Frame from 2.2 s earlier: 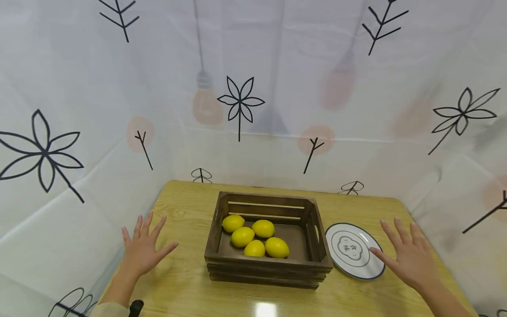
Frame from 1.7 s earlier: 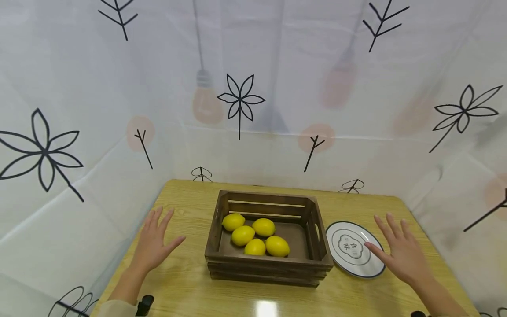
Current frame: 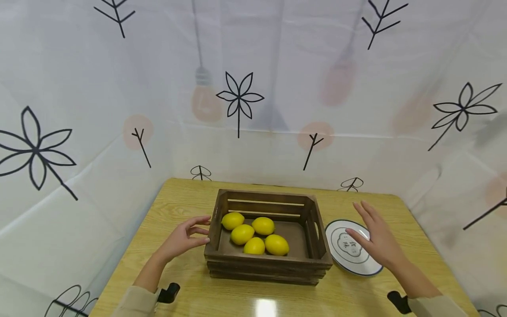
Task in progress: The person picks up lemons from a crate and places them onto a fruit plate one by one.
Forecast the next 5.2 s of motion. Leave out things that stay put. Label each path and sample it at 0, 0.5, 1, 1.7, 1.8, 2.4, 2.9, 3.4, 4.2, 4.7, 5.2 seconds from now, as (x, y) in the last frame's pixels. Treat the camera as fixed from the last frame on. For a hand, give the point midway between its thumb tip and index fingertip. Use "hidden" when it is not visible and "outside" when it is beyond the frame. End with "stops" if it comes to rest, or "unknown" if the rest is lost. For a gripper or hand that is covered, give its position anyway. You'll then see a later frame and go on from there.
right hand: (358, 218) (348, 213) (338, 206) (326, 200) (323, 198) (312, 196) (304, 193) (296, 190) (276, 202) (274, 219) (275, 231)

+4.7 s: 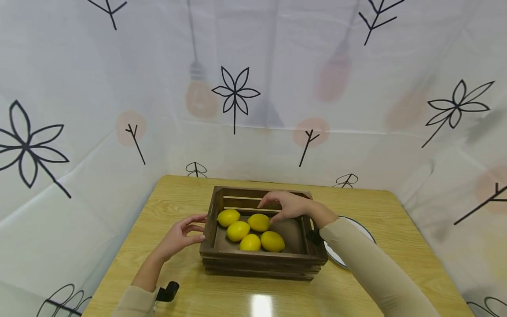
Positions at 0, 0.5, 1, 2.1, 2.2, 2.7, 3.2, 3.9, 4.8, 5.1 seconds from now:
yellow lemon: (273, 241) (273, 241) (272, 241) (271, 236) (271, 232) (262, 219) (261, 203) (276, 198) (298, 198) (310, 197)
right hand: (271, 216) (271, 228) (278, 238) (277, 239) (276, 235) (268, 220) (268, 204) (283, 199) (308, 200) (320, 199)

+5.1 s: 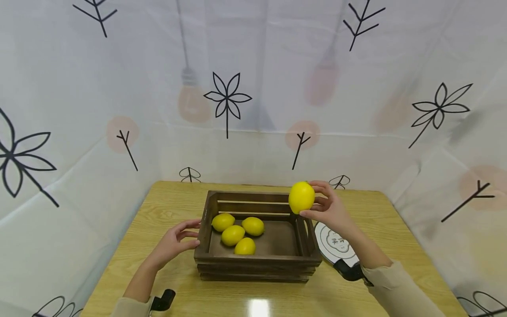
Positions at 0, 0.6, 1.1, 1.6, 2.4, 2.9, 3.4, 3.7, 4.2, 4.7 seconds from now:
yellow lemon: (302, 198) (317, 202) (325, 207) (330, 213) (333, 219) (333, 223) stops
right hand: (312, 199) (327, 203) (334, 207) (340, 214) (344, 219) (343, 222) (341, 222) (340, 224) (344, 224) (351, 219)

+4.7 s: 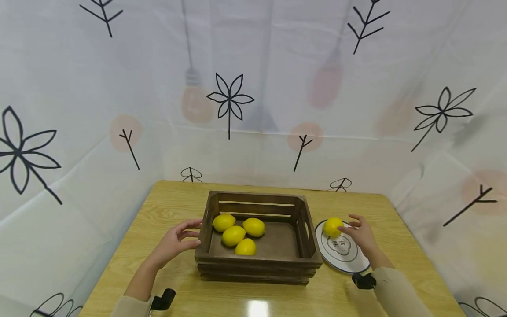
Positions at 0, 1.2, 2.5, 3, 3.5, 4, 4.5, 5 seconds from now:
right hand: (352, 222) (341, 204) (319, 186) (310, 181) (301, 179) (288, 180) (276, 189) (265, 206)

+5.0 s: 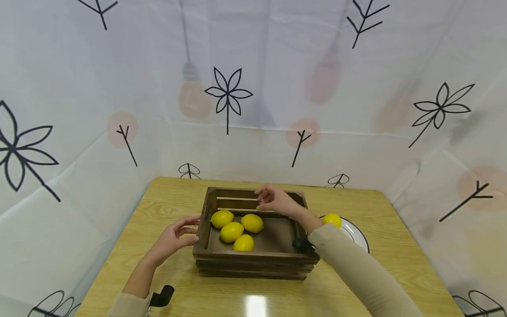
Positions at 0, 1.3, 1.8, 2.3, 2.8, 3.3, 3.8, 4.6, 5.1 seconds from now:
yellow lemon: (252, 223) (250, 221) (250, 225) (244, 218) (238, 209) (247, 195) (261, 189) (283, 193) (296, 195)
right hand: (263, 202) (257, 221) (255, 227) (250, 219) (244, 209) (253, 195) (269, 190) (291, 193) (304, 196)

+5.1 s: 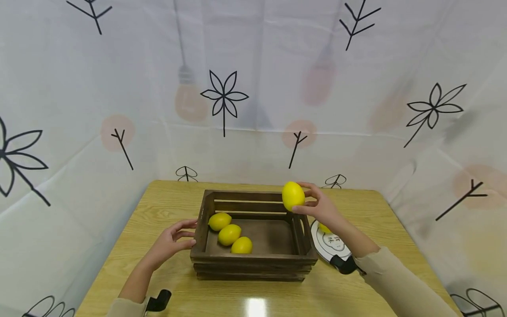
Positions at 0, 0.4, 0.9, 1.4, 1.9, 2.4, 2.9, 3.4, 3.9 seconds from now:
yellow lemon: (293, 196) (299, 198) (306, 202) (312, 204) (319, 206) (326, 208) (333, 214) (341, 218) (345, 223)
right hand: (301, 197) (308, 198) (314, 203) (321, 203) (328, 206) (335, 208) (344, 213) (352, 219) (356, 223)

